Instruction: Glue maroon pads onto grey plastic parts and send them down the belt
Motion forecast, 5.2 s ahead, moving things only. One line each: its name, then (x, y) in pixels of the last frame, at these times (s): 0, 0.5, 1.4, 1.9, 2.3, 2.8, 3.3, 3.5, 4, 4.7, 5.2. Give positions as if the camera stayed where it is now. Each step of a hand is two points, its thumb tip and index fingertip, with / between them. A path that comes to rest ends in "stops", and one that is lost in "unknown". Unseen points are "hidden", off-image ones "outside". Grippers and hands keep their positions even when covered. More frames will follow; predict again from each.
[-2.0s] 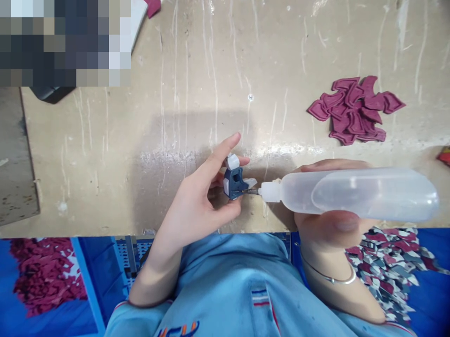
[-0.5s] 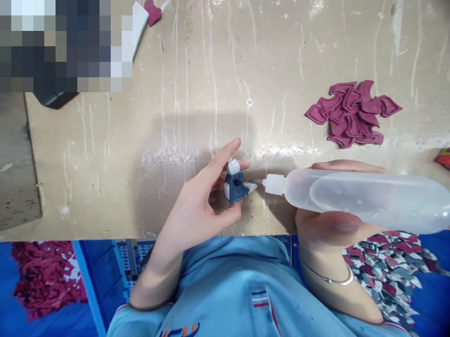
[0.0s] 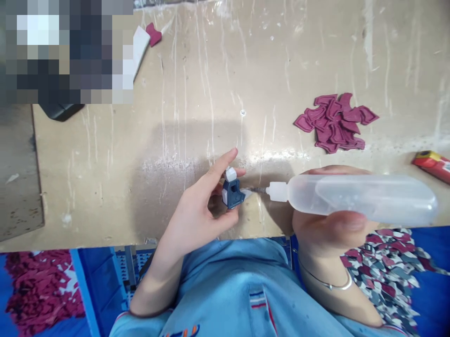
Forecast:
clear glue bottle with needle tip: (357, 197) (278, 111) stops
grey and white plastic part: (233, 191) (223, 191) (237, 191) (236, 189) (239, 194) (240, 201) (240, 203) (237, 205) (258, 207) (258, 215) (279, 227)
maroon pad: hidden hidden (252, 203) (243, 193) (245, 201) (234, 203) (235, 206) (232, 209) (256, 216) (256, 221) (273, 214)
left hand: (233, 205)/(240, 151) (233, 201)/(224, 156) (251, 215)/(245, 154) (247, 214)/(245, 156) (255, 219)/(250, 160) (258, 224)/(249, 168) (259, 224)/(258, 171) (263, 224)/(257, 171) (261, 224)/(261, 190) (266, 221)/(235, 200) (266, 262)/(255, 206)
right hand: (352, 207)/(305, 180) (296, 89)/(260, 143) (276, 224)/(254, 228) (258, 218)/(235, 215) (269, 221)/(258, 229) (251, 218)/(282, 217) (253, 225)/(295, 227) (250, 225)/(292, 231) (261, 225)/(301, 200) (262, 253)/(291, 219) (283, 249)/(289, 222)

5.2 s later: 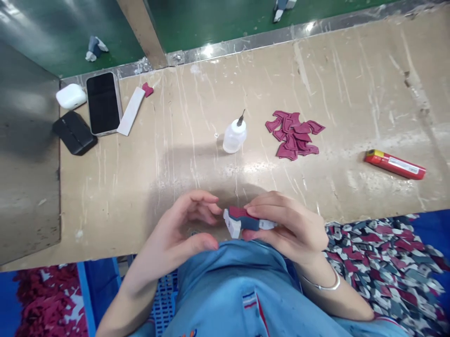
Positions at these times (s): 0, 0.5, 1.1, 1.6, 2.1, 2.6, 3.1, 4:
clear glue bottle with needle tip: (235, 136) (235, 136) (235, 136) (235, 136) (235, 136) (235, 136) (235, 136) (278, 181)
grey and white plastic part: (245, 223) (259, 234) (258, 238) (360, 181) (361, 183) (361, 183) (379, 169) (361, 176)
grey and white plastic part: (283, 7) (283, 7) (283, 7) (283, 7) outside (119, 135) (178, 199) (214, 196)
maroon pad: (239, 213) (270, 222) (264, 229) (384, 176) (391, 173) stops
red lighter: (395, 165) (395, 165) (395, 165) (395, 165) (405, 154) (203, 65) stops
left hand: (223, 245)/(219, 206) (252, 233)/(256, 230) (249, 242)/(248, 233) (209, 36)/(208, 25) (191, 25)/(188, 15) (147, 145)/(105, 153) (194, 201)/(166, 177) (222, 204)/(207, 174)
right hand: (241, 237)/(237, 214) (257, 249)/(291, 225) (269, 248)/(298, 236) (365, 194)/(373, 184) (398, 166)/(387, 155) (284, 92)/(274, 72) (350, 165)/(355, 145) (268, 180)/(257, 174)

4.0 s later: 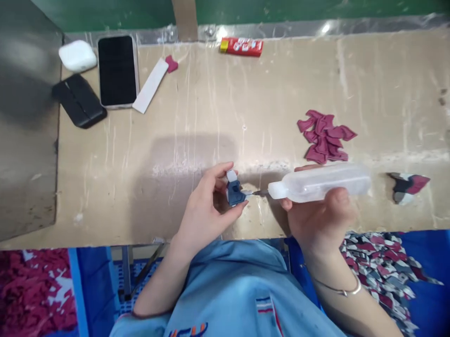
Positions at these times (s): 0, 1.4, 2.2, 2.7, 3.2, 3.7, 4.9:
clear glue bottle with needle tip: (323, 183) (322, 207) (319, 218) (325, 214) (330, 210) (330, 209) (312, 152)
left hand: (243, 201)/(232, 166) (236, 203)/(241, 168) (233, 207)/(242, 168) (238, 203)/(238, 167) (237, 204)/(240, 168) (236, 203)/(239, 168) (237, 195)/(226, 168)
right hand: (330, 181)/(292, 173) (300, 219)/(290, 182) (297, 231)/(283, 192) unknown

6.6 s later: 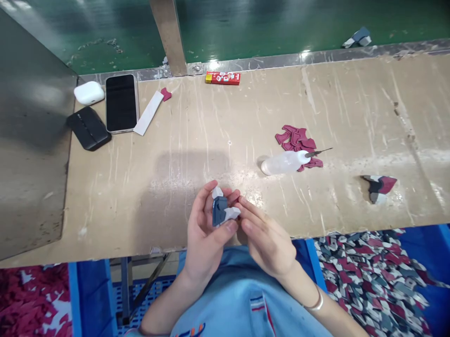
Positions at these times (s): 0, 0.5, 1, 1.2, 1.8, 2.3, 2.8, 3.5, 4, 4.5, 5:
grey and white plastic part: (221, 209) (221, 214) (237, 219) (238, 220) (243, 215) (240, 216) (239, 215) (254, 219) (256, 221) (266, 230) (348, 198)
maroon pad: (236, 200) (242, 207) (246, 223) (244, 223) (245, 222) (236, 218) (233, 218) (248, 226) (251, 228) (261, 223) (345, 197)
left hand: (240, 219)/(216, 186) (245, 226)/(218, 188) (250, 233)/(242, 193) (250, 234)/(244, 194) (252, 229)/(246, 191) (251, 223)/(238, 189) (248, 227)/(239, 189) (248, 229)/(250, 204) (253, 221)/(231, 217) (246, 230)/(256, 229) (261, 182)/(264, 158)
right hand: (235, 228)/(230, 221) (251, 227)/(249, 223) (264, 248)/(236, 240) (265, 250)/(236, 244) (262, 232)/(256, 230) (245, 227)/(240, 224) (244, 226)/(239, 227) (249, 226)/(255, 201) (247, 233)/(247, 217) (261, 255)/(252, 219) (335, 201)/(332, 197)

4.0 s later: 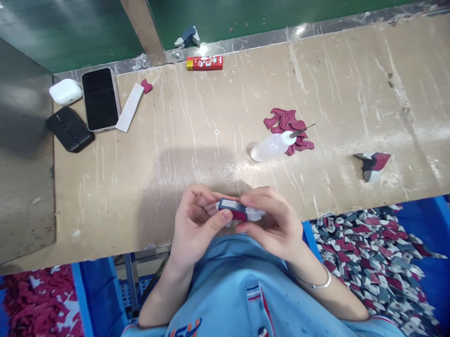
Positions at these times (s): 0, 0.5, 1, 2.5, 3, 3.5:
grey and white plastic part: (238, 208) (250, 216) (335, 177) (387, 154) stops
grey and white plastic part: (188, 37) (188, 37) hidden hidden hidden (168, 194)
maroon pad: (237, 215) (249, 210) (333, 177) (400, 151) stops
left hand: (237, 208)/(217, 206) (235, 219)/(243, 216) (246, 168)/(246, 143) unknown
right hand: (234, 221)/(231, 204) (247, 241)/(239, 207) (324, 182)/(321, 178) (429, 152)/(419, 147) (394, 146)/(385, 149) outside/(381, 160)

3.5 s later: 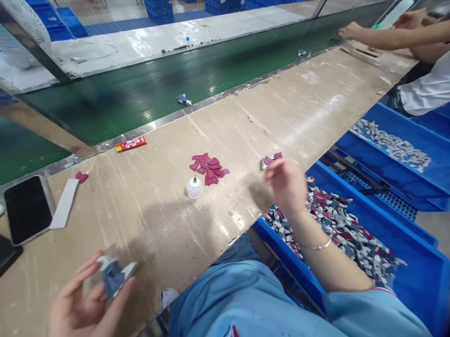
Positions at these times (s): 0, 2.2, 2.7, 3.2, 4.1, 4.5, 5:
clear glue bottle with needle tip: (195, 187) hidden (225, 223) (230, 199) (239, 174) stops
grey and white plastic part: (114, 277) (153, 253) (152, 252) (156, 250) (165, 252) (167, 249) (167, 249)
maroon pad: hidden hidden hidden hidden (217, 186) (212, 214) (194, 230)
left hand: (143, 277)/(109, 262) (185, 253)/(162, 230) (184, 253)/(163, 231) (185, 254)/(163, 229) (178, 252)/(162, 233) (185, 251)/(167, 230) (187, 251)/(169, 230)

